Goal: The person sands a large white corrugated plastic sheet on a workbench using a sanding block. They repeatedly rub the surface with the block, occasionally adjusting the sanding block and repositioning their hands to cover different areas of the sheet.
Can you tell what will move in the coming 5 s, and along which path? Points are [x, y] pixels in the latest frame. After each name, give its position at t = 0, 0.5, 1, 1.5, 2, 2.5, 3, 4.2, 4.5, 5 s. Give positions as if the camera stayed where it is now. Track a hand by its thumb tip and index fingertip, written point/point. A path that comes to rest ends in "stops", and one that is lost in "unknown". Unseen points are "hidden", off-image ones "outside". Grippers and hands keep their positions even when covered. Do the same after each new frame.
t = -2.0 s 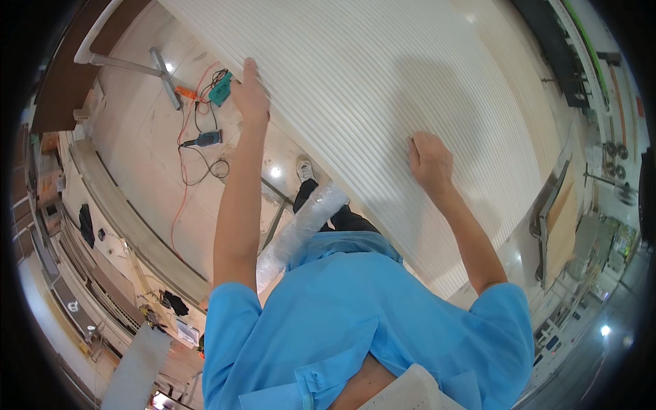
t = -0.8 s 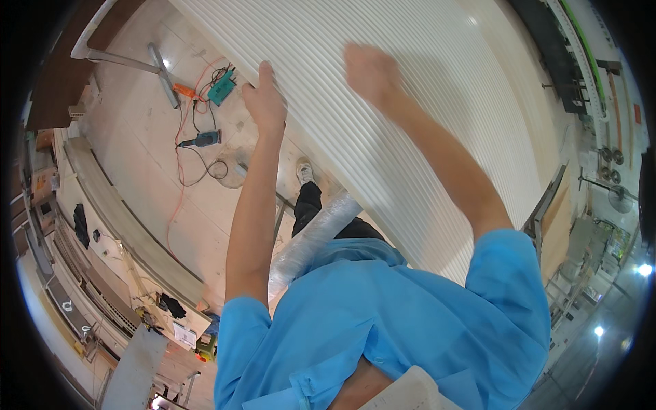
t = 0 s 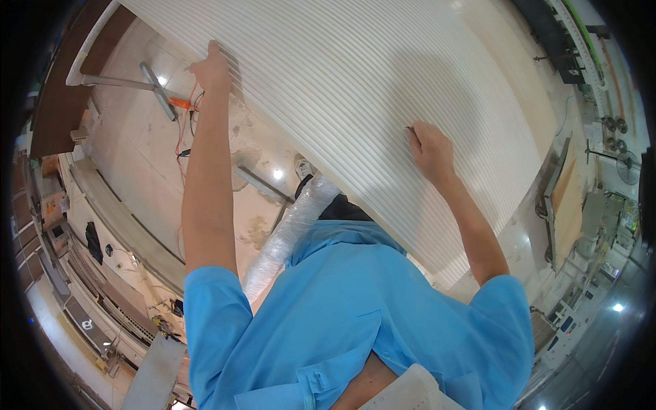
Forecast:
small dark sanding block: [411, 130] [422, 146] [432, 162] [267, 11] [430, 145] hidden hidden [427, 133] [332, 35] [431, 134]
right hand: [410, 133]/[417, 139] [286, 21]/[284, 20] [426, 155]/[427, 157] [286, 27]/[282, 25] [428, 148]/[434, 154] [309, 32]/[309, 32] [404, 119]/[408, 125] [424, 131]/[432, 139] [335, 41]/[344, 43] [425, 131]/[428, 132]

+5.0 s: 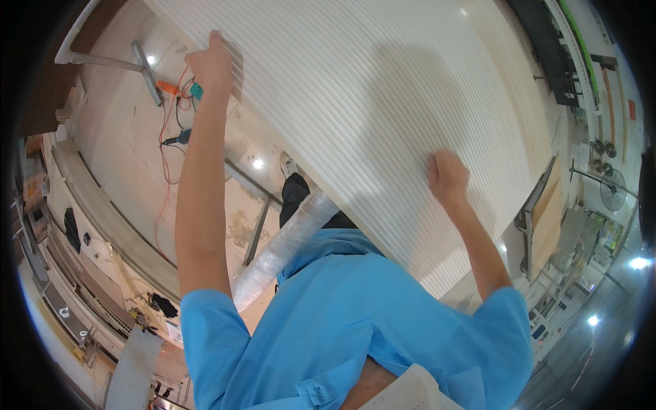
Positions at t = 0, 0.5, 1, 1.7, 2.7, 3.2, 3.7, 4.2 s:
small dark sanding block: [433, 155] [432, 157] [431, 160] hidden hidden [432, 147] [395, 95] hidden
right hand: [427, 150]/[430, 152] [313, 3]/[312, 5] [431, 162]/[436, 168] [302, 5]/[303, 5] [334, 45]/[331, 43] [430, 152]/[436, 158] [393, 95]/[399, 99] [368, 57]/[367, 60]

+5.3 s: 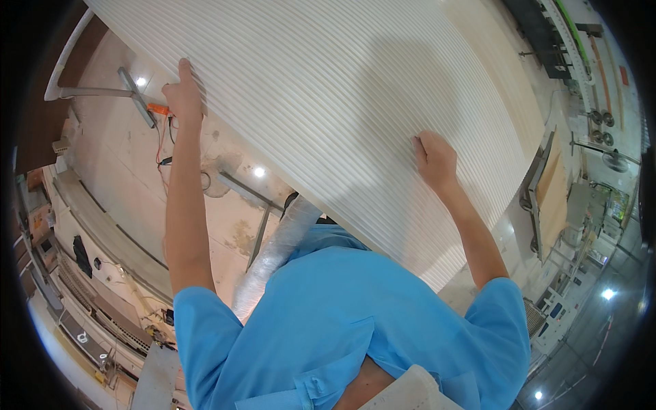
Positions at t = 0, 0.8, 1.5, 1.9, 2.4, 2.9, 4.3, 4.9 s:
small dark sanding block: [418, 138] hidden hidden [414, 121] [419, 129] [424, 137] [381, 202] [407, 130]
left hand: [184, 60]/[176, 84] [192, 63]/[175, 91] [189, 56]/[176, 84] [187, 59]/[177, 85] [191, 59]/[177, 87] [191, 58]/[180, 86] [378, 181]/[374, 183] [342, 109]/[344, 108]
right hand: [416, 141]/[423, 147] [355, 73]/[356, 74] [319, 38]/[320, 38] [412, 125]/[419, 131] outside/[280, 2] [417, 129]/[421, 133] [385, 199]/[389, 199] [404, 134]/[410, 134]

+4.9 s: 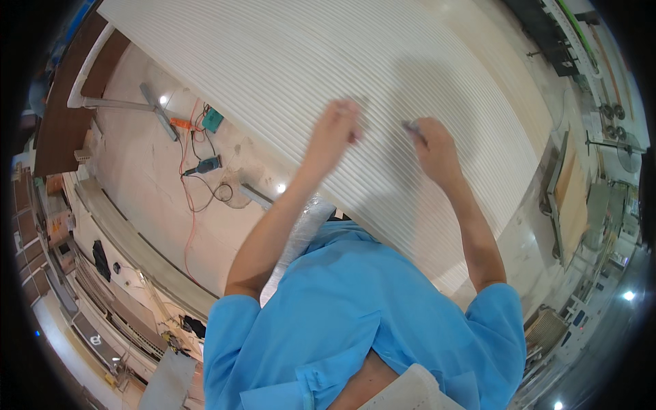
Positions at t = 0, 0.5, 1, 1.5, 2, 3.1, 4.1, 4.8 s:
small dark sanding block: [412, 128] [410, 110] [367, 74] [368, 71] [283, 17] [357, 63] [295, 16] [408, 101]
left hand: [350, 111]/[352, 111] [201, 73]/[174, 85] [203, 71]/[183, 92] [202, 69]/[184, 94] [204, 71]/[191, 95] [200, 69]/[186, 92] [202, 72]/[190, 95] [202, 73]/[192, 95]
right hand: [410, 132]/[416, 132] [408, 113]/[419, 119] [369, 74]/[376, 74] [370, 74]/[377, 75] [298, 22]/[297, 22] [366, 70]/[367, 71] [304, 21]/[306, 23] [414, 110]/[412, 106]

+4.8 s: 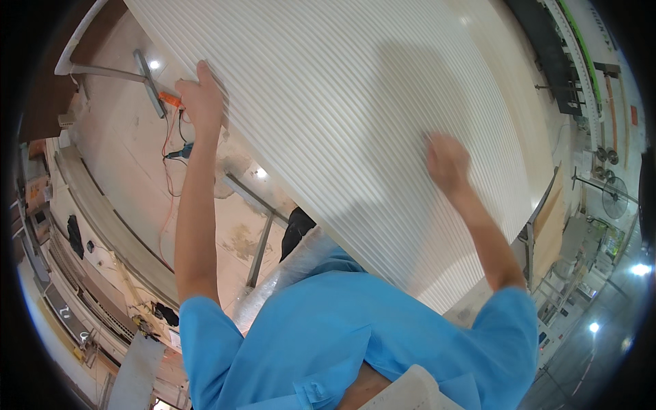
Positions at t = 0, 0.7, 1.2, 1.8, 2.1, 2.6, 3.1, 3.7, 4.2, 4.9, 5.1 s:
small dark sanding block: [427, 136] [455, 186] [433, 141] [368, 50] [434, 140] [380, 60] [320, 0] [451, 169] [439, 156] [447, 155] [449, 154]
left hand: [204, 61]/[188, 83] [201, 57]/[182, 80] [201, 62]/[187, 83] [207, 64]/[186, 80] [210, 65]/[202, 82] [203, 64]/[187, 84] [199, 62]/[187, 82] [203, 51]/[171, 70] [199, 47]/[162, 70] [210, 48]/[167, 70] [211, 47]/[166, 70]
right hand: [431, 147]/[430, 142] [455, 187]/[459, 192] [433, 142]/[440, 151] [375, 62]/[376, 60] [434, 144]/[435, 141] [386, 74]/[388, 74] [337, 19]/[335, 19] [451, 173]/[455, 172] [440, 157]/[445, 163] [344, 15]/[345, 16] [444, 150]/[445, 148]

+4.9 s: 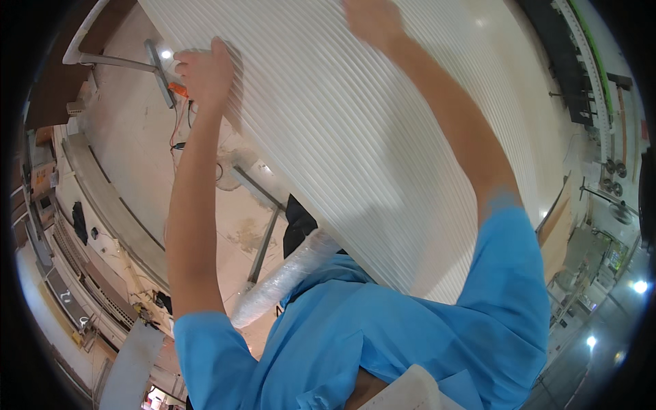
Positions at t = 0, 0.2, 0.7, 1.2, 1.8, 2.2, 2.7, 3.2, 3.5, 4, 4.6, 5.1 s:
small dark sanding block: [457, 159] [459, 159] [462, 165] [464, 171] [382, 26] [425, 82] [351, 2] [472, 181] [451, 207] [425, 231] [467, 180] [419, 86]
left hand: [219, 40]/[175, 61] [220, 40]/[173, 61] [219, 40]/[175, 61] [215, 37]/[178, 58] [219, 42]/[174, 64] [222, 40]/[175, 59] [220, 42]/[174, 59] [355, 105]/[333, 85] [439, 221]/[431, 224] [427, 217]/[419, 235] [198, 31]/[161, 46] [220, 37]/[183, 54]
right hand: [358, 11]/[358, 12] [454, 155]/[455, 153] outside [464, 176]/[469, 182] [383, 36]/[386, 38] [422, 85]/[426, 85] [367, 14]/[369, 17] [469, 177]/[472, 184] [458, 199]/[456, 193] [427, 237]/[435, 226] [466, 180]/[467, 180] [419, 89]/[421, 87]

